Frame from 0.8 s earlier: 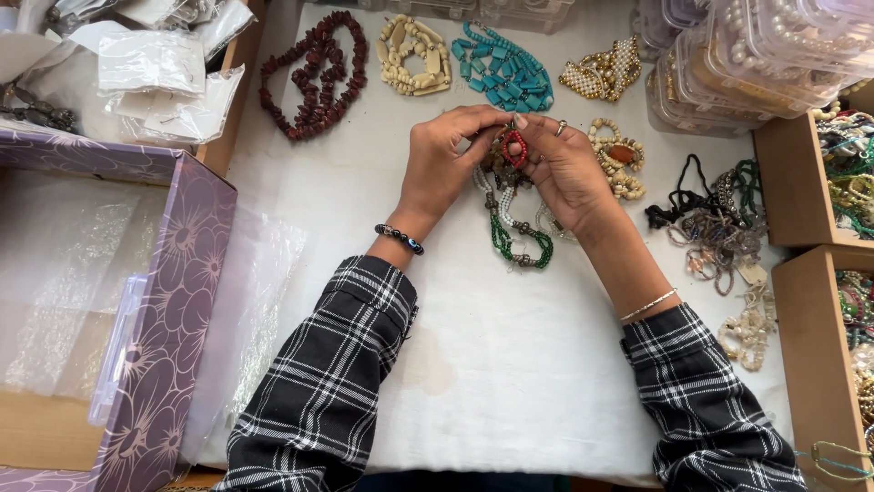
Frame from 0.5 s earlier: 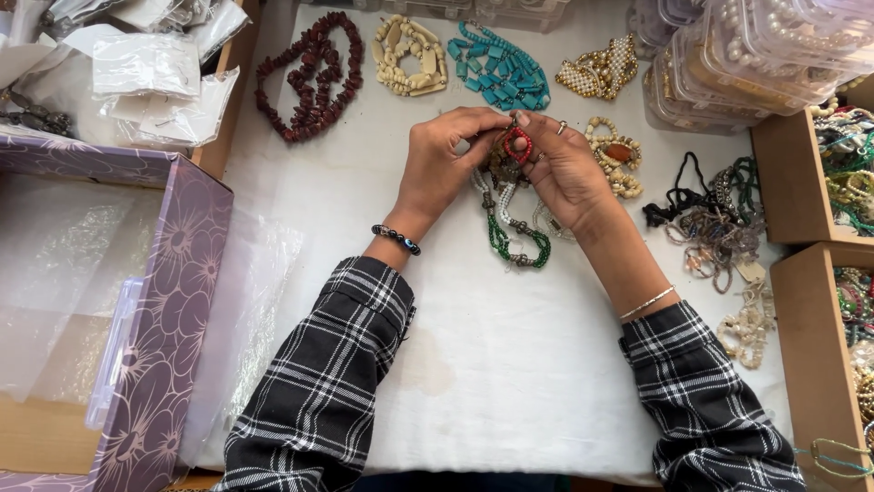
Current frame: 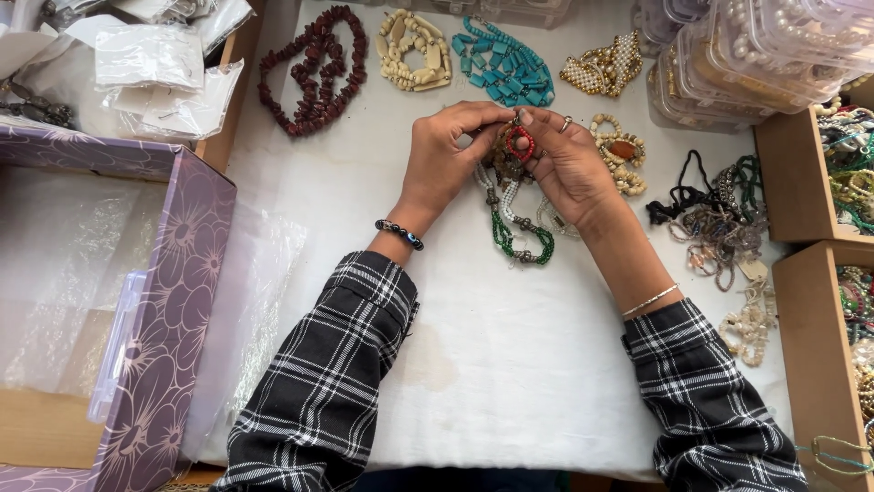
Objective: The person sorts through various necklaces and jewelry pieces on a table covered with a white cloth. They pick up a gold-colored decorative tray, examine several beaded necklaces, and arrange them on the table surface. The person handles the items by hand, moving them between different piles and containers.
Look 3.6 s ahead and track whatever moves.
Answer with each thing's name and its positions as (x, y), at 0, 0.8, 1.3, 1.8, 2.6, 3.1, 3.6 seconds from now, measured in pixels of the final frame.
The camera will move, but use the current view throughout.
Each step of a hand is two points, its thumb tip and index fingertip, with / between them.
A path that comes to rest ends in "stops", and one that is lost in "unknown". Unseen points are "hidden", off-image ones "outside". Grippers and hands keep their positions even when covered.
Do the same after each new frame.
right hand: (529, 115)/(519, 112) (526, 113)/(519, 108) (525, 117)/(525, 104) (532, 118)/(542, 104) (526, 120)/(517, 108) (531, 123)/(521, 117) (528, 130)/(520, 108)

